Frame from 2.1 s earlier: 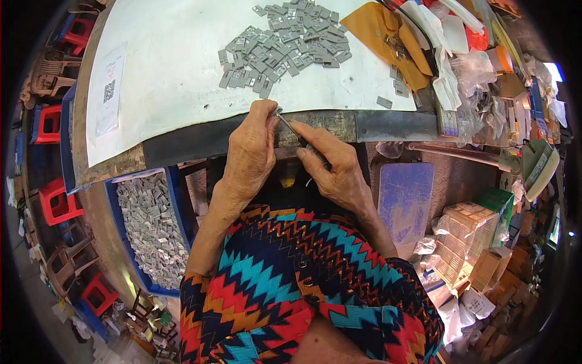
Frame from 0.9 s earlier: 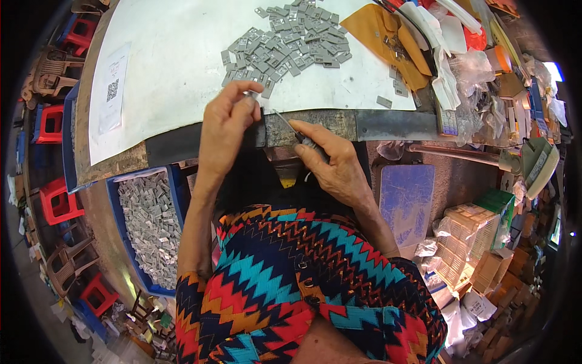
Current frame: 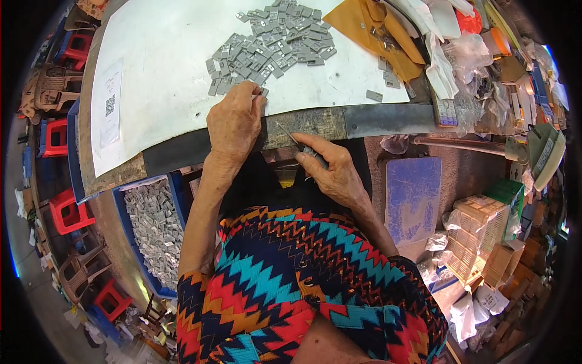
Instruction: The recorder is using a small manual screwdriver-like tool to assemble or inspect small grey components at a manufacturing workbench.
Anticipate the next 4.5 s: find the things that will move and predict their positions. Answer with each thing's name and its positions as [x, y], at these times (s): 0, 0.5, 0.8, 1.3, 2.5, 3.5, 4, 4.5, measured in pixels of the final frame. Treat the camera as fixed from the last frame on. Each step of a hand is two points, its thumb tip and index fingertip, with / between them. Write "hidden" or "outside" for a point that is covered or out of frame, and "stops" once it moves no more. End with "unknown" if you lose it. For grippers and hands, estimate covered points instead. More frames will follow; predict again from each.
screwdriver-like tool with grey handle: [303, 147] [307, 143] [309, 137] [297, 135] [280, 134] [272, 136] [258, 159] [281, 155]
small grey rectangular component: [263, 92] [269, 102] [263, 93] [254, 101] [251, 105] hidden hidden hidden
left hand: [261, 98]/[254, 93] [265, 106]/[256, 99] [262, 101]/[253, 101] [247, 103]/[251, 98] [250, 115]/[251, 105] [248, 123]/[248, 113] [147, 216]/[145, 207] [177, 148]/[176, 139]
right hand: [300, 160]/[297, 140] [304, 153]/[301, 133] [306, 149]/[302, 128] [295, 148]/[289, 120] [280, 146]/[277, 118] [274, 147]/[265, 127] [263, 174]/[251, 150] [279, 168]/[272, 145]

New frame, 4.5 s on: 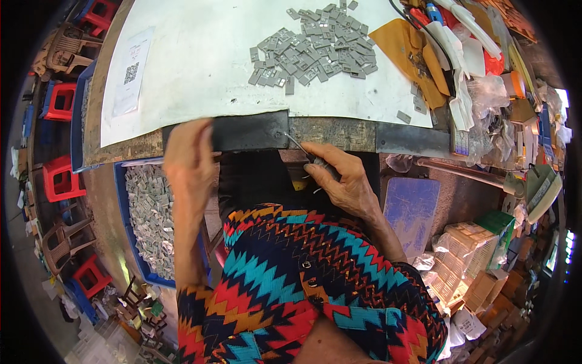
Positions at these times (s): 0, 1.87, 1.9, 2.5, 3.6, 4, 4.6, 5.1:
screwdriver-like tool with grey handle: [312, 157] [322, 134] [321, 134] [316, 134] [311, 136] [316, 140] [319, 146] [334, 141]
small grey rectangular component: [290, 86] [284, 96] [283, 96] [283, 100] hidden hidden hidden hidden
left hand: [205, 131]/[205, 121] [283, 95]/[286, 93] [283, 94]/[286, 93] [281, 101]/[287, 99] [285, 114]/[289, 102] [286, 113]/[292, 99] [276, 74]/[268, 73] [271, 83]/[274, 77]
right hand: [309, 170]/[304, 146] [324, 149]/[319, 119] [323, 149]/[318, 118] [319, 147]/[310, 120] [315, 155]/[313, 125] [316, 156]/[314, 130] [319, 159]/[315, 135] [335, 157]/[331, 133]

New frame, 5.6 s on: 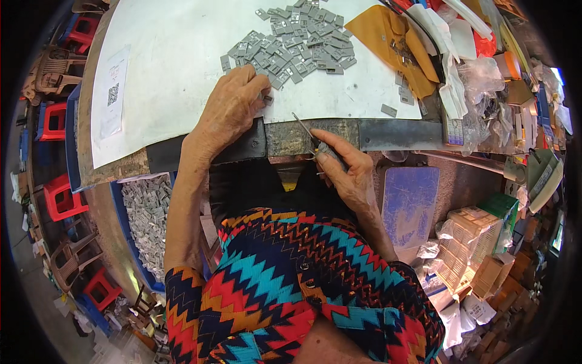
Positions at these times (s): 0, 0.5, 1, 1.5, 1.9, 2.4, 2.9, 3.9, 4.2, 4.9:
screwdriver-like tool with grey handle: [318, 144] [317, 136] [306, 138] [304, 142] [304, 144] [291, 141] [291, 151] [290, 161] [293, 160] [292, 134]
small grey rectangular component: hidden [244, 92] [247, 116] [248, 118] [258, 119] hidden hidden hidden hidden hidden
small grey rectangular component: [267, 97] [262, 90] [268, 107] [270, 110] [271, 111] hidden hidden hidden hidden hidden
left hand: [256, 99]/[264, 91] [260, 92]/[256, 97] [270, 109]/[277, 101] [272, 113]/[278, 108] [275, 118]/[277, 108] [264, 125]/[267, 105] [258, 128]/[261, 112] [149, 170]/[146, 159] [232, 84]/[221, 80] [234, 86]/[234, 81]
right hand: [319, 158]/[315, 134] [321, 153]/[316, 126] [310, 150]/[304, 124] [308, 156]/[301, 127] [309, 158]/[301, 128] [302, 156]/[292, 132] [289, 163]/[288, 139] [292, 175]/[284, 150] [297, 176]/[290, 149] [295, 150]/[287, 121]

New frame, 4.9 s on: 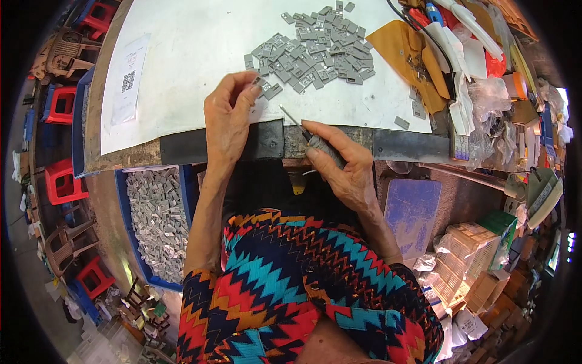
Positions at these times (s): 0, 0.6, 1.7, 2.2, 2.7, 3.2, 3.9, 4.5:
screwdriver-like tool with grey handle: [310, 138] [308, 140] [298, 144] [298, 147] [313, 154] [322, 148] [313, 146] hidden
small grey rectangular component: [257, 83] [276, 104] [274, 114] [248, 99] hidden hidden hidden [263, 122]
small grey rectangular component: [273, 91] [273, 91] [273, 91] [273, 91] [274, 88] [274, 97] [275, 113] [275, 116]
left hand: [256, 86]/[255, 81] [272, 107]/[276, 103] [269, 123]/[269, 115] [248, 105]/[251, 88] [270, 90]/[270, 82] [275, 100]/[276, 92] [278, 114]/[283, 102] [278, 120]/[280, 110]
right hand: [311, 153]/[306, 125] [309, 152]/[302, 126] [303, 158]/[298, 136] [300, 159]/[294, 134] [314, 169]/[310, 142] [322, 161]/[319, 135] [312, 162]/[308, 132] unknown

